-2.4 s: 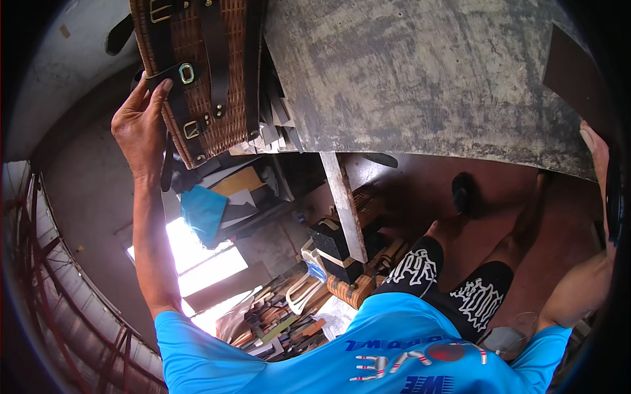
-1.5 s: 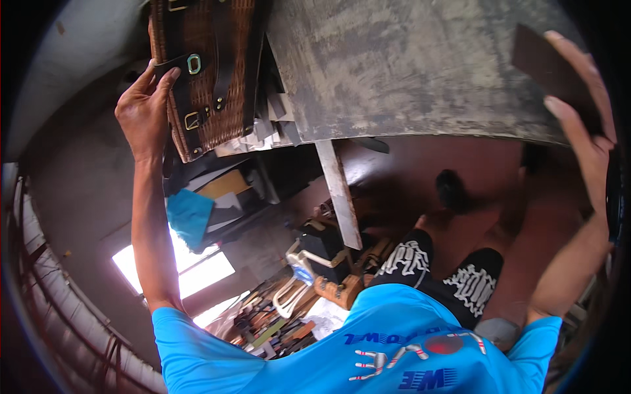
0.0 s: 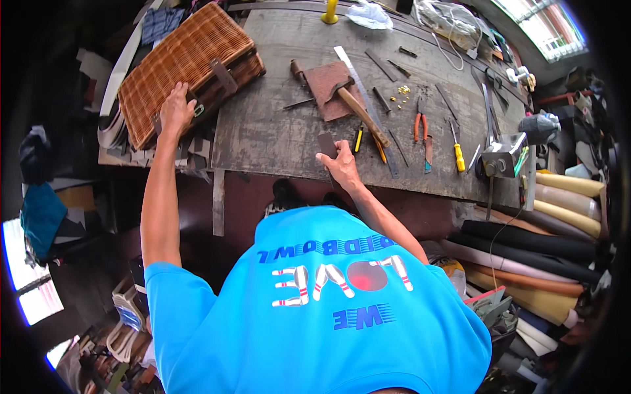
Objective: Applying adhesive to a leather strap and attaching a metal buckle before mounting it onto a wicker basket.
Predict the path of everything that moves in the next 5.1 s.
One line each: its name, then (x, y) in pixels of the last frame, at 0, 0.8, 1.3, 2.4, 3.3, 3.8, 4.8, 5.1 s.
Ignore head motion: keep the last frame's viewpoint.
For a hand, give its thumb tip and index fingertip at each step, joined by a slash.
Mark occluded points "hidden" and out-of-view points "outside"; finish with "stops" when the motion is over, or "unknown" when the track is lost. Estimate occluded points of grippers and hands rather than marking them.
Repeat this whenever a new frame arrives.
dark brown leather strip: (329, 153) (302, 156) (268, 152) (268, 149) (271, 139) (281, 171) (275, 171) (275, 172)
small brass buckle clasp: hidden hidden hidden hidden (399, 44) (334, 137) (277, 143) (277, 143)
left hand: (193, 101)/(185, 82) (296, 119)/(302, 132) (281, 137)/(270, 137) (282, 139)/(274, 143) (284, 130)/(278, 134) (294, 152)/(290, 152) (276, 148)/(286, 145) (275, 147)/(286, 147)
right hand: (320, 156)/(334, 146) (318, 159)/(319, 150) (389, 49)/(390, 37) (370, 35)/(371, 30) (405, 44)/(398, 44) (341, 135)/(334, 131) (286, 150)/(282, 140) (287, 148)/(283, 138)

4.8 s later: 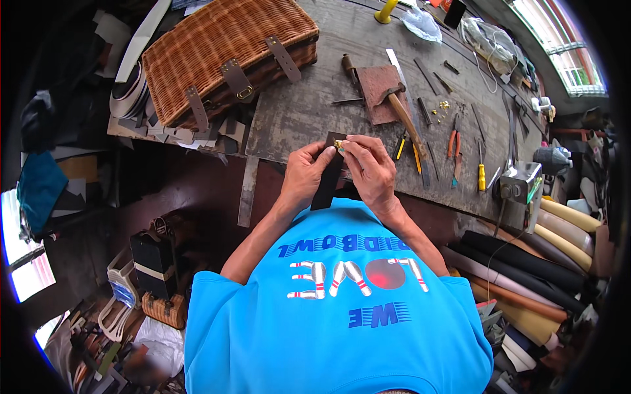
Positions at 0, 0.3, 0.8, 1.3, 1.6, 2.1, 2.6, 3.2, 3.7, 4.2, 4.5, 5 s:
dark brown leather strip: (328, 171) (329, 173) (314, 158) hidden hidden hidden hidden hidden (307, 143) stops
small brass buckle clasp: (339, 145) (338, 144) (331, 127) (342, 133) (342, 144) (343, 154) (340, 156) (337, 158) (335, 167) (339, 166) stops
left hand: (334, 148)/(343, 146) (333, 147)/(343, 148) (318, 135)/(323, 129) (333, 149)/(330, 124) (335, 156)/(336, 137) (336, 165)/(338, 147) (334, 169)/(341, 150) (335, 171)/(341, 153) (335, 177)/(340, 160) (328, 169)/(334, 165) (330, 174)/(337, 156) (338, 179)/(338, 167)
right hand: (346, 152)/(347, 143) (348, 151)/(347, 141) (335, 132)/(336, 128) (348, 131)/(343, 134) (350, 144)/(345, 146) (350, 153)/(345, 155) (345, 154)/(337, 157) (344, 157)/(336, 162) (342, 164)/(334, 171) (339, 168)/(330, 173) (352, 164)/(341, 166) (350, 166)/(343, 166)

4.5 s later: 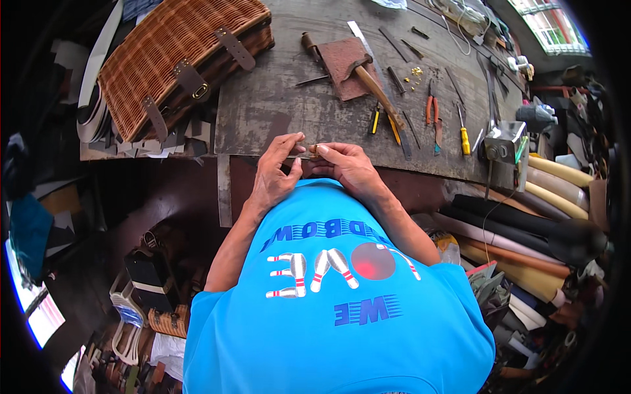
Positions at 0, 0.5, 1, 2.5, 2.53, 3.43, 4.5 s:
dark brown leather strip: (279, 128) (279, 128) (279, 128) (279, 124) (279, 124) (298, 158) (294, 158)
small brass buckle clasp: (313, 150) (312, 153) (312, 153) (338, 155) (338, 154) (298, 132) (289, 133)
left hand: (301, 160)/(305, 141) (310, 165)/(308, 152) (311, 165)/(312, 157) (285, 130)/(272, 117) (284, 129)/(271, 117) (295, 138)/(299, 125) (284, 135)/(292, 125)
right hand: (323, 146)/(312, 150) (320, 150)/(314, 149) (321, 153)/(314, 150) (338, 157)/(336, 152) (339, 157)/(337, 152) (313, 153)/(302, 131) (304, 151)/(295, 127)

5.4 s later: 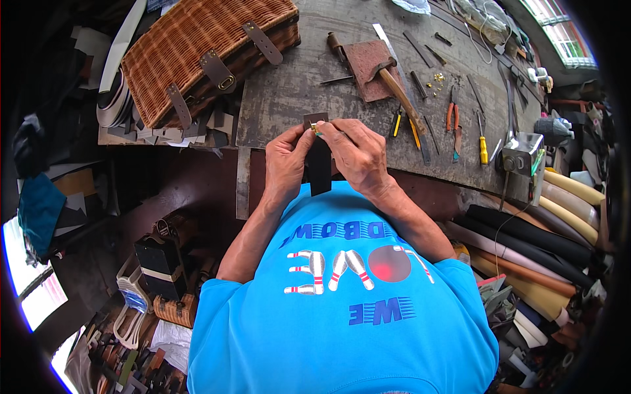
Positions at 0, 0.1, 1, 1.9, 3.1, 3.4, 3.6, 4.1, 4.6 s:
dark brown leather strip: (318, 154) (318, 154) (315, 146) (314, 141) (317, 149) (318, 150) stops
small brass buckle clasp: (317, 128) (316, 127) (311, 95) (313, 91) (318, 121) (318, 120) (319, 118) (319, 117) (320, 113)
right hand: (333, 140)/(325, 122) (333, 140)/(324, 121) (318, 94)/(320, 85) (320, 95)/(321, 86) (338, 131)/(329, 111) (337, 130)/(329, 112) (333, 121)/(327, 110) (330, 120)/(327, 111) (327, 117)/(326, 110)

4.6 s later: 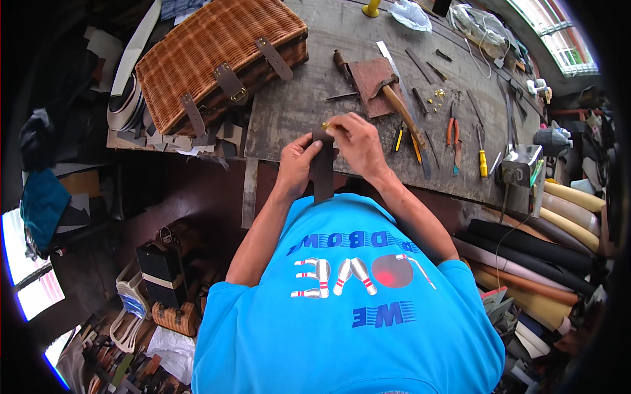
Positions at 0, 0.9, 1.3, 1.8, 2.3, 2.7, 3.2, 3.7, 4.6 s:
dark brown leather strip: (323, 166) (333, 149) (331, 147) (333, 146) (331, 149) stops
small brass buckle clasp: (326, 126) (372, 145) stops
left hand: (320, 141)/(329, 134) (327, 140)/(320, 136) (325, 152)/(320, 141) (322, 156)/(323, 142) (307, 140)/(305, 132) (310, 143)/(311, 143) (309, 152)/(310, 150) (311, 152)/(311, 151) (305, 151)/(306, 148)
right hand: (332, 131)/(332, 123) (374, 147)/(376, 146) (355, 173)/(357, 163) (337, 171)/(345, 147) (341, 170)/(346, 154) (353, 172)/(354, 151) stops

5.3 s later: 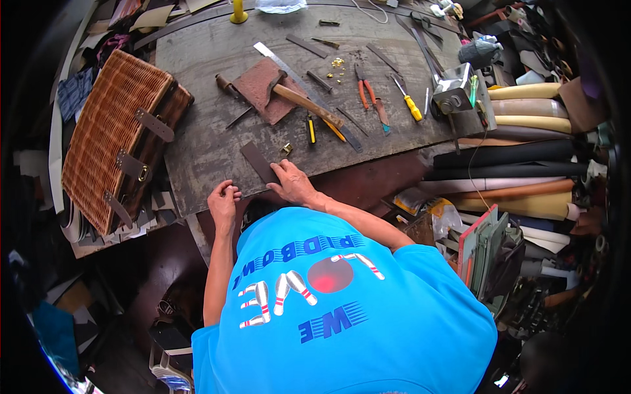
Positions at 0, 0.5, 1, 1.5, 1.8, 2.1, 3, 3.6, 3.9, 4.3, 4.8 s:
teal-bladed knife with brown handle: (382, 115) (382, 115) (380, 122) (367, 109) (290, 160) (283, 175) (266, 166) (261, 164) stops
left hand: (232, 185)/(234, 180) (227, 190)/(227, 186) (250, 180)/(236, 177) (267, 174)/(247, 162) (267, 183)/(252, 167) (259, 185)/(257, 170) (254, 176)/(256, 163) (255, 176)/(258, 162) stops
right hand: (272, 185)/(274, 164) (366, 135)/(366, 132) (376, 115)/(383, 110) (391, 102)/(375, 106) (306, 170)/(304, 163) (292, 186)/(291, 181) (268, 173)/(269, 166) stops

